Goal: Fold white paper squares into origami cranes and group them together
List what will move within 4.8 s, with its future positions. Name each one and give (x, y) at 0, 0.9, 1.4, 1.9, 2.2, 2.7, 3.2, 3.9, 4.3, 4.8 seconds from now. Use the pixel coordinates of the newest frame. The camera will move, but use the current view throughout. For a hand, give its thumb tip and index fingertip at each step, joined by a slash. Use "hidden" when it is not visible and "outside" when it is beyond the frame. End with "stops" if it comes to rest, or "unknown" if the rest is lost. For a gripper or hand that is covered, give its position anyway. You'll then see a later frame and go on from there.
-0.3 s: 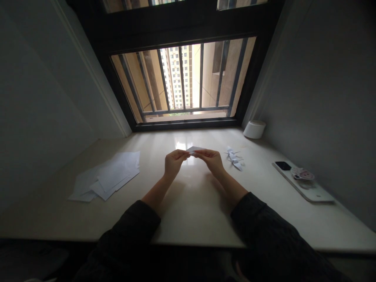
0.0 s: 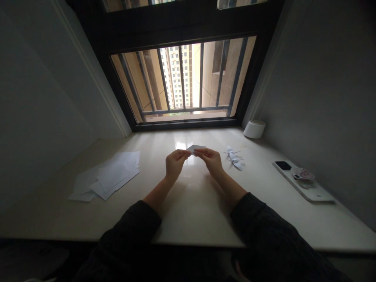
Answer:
right hand: (196, 153)/(196, 150) (198, 152)/(197, 150) (197, 152)/(197, 150) (198, 151)/(198, 149) (199, 151)/(199, 148) (197, 152)/(197, 150) (196, 154)/(204, 149) (199, 150)/(206, 149) (200, 152)/(201, 147) (193, 156)/(192, 153)

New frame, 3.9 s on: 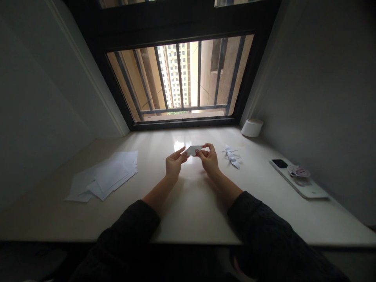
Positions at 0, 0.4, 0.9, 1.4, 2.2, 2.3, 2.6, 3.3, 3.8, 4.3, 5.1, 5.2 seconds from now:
left hand: (188, 153)/(185, 147) (191, 154)/(192, 154) (186, 152)/(182, 151) (190, 155)/(188, 149) (190, 155)/(189, 152) (189, 154)/(188, 153) stops
right hand: (197, 149)/(204, 148) (198, 151)/(199, 146) (191, 155)/(190, 152) (191, 156)/(190, 150) (194, 152)/(192, 151) stops

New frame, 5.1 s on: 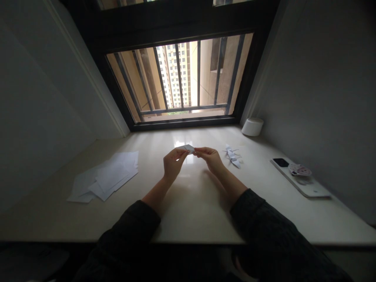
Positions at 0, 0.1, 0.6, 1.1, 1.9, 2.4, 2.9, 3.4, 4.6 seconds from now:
left hand: (189, 154)/(187, 152) (188, 154)/(187, 152) (189, 152)/(179, 151) (188, 152)/(177, 150) (187, 152)/(176, 147) (190, 153)/(186, 149) (187, 152)/(186, 153) (189, 154)/(180, 144) (187, 153)/(187, 149)

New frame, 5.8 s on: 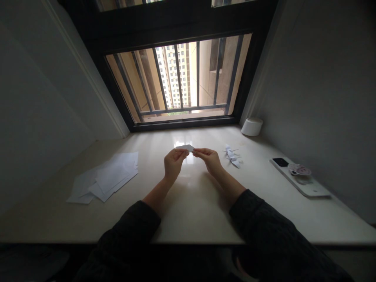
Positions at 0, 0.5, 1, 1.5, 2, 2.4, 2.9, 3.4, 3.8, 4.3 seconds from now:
left hand: (188, 153)/(186, 151) (189, 153)/(181, 155) (185, 150)/(177, 154) (184, 153)/(181, 151) (186, 154)/(184, 148) (188, 153)/(187, 151) stops

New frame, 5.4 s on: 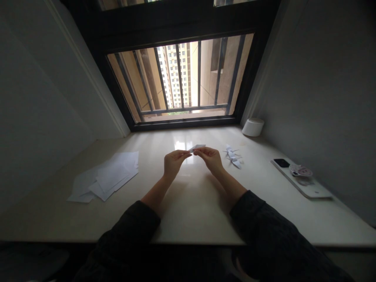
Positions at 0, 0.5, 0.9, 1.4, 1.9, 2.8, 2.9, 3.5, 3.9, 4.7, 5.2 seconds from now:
left hand: (191, 156)/(189, 152) (190, 155)/(188, 152) (189, 154)/(188, 149) (190, 154)/(188, 149) (190, 154)/(188, 149) (190, 153)/(191, 153) (190, 153)/(191, 152) (189, 152)/(190, 153) (189, 152)/(189, 151) (193, 155)/(194, 155) (194, 156)/(195, 159)
right hand: (195, 152)/(195, 151) (195, 152)/(194, 150) (195, 152)/(195, 150) (196, 151)/(197, 148) (197, 150)/(202, 151) (195, 152)/(204, 157) (195, 152)/(205, 158) (196, 151)/(206, 157) (197, 151)/(207, 157) (198, 149)/(205, 152) (193, 153)/(193, 153)

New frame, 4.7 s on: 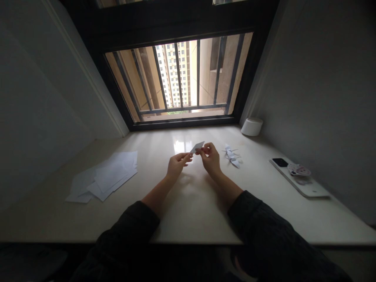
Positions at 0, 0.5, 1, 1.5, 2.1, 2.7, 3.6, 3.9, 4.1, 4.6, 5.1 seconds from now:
partly folded white paper crane: (197, 148) (197, 150) (199, 152) (200, 151) (188, 153) stops
right hand: (197, 149)/(204, 151) (192, 152)/(191, 153) (193, 152)/(193, 154) (194, 152)/(194, 151) (187, 160)/(187, 155) (187, 158)/(187, 160) (193, 154)/(190, 151) stops

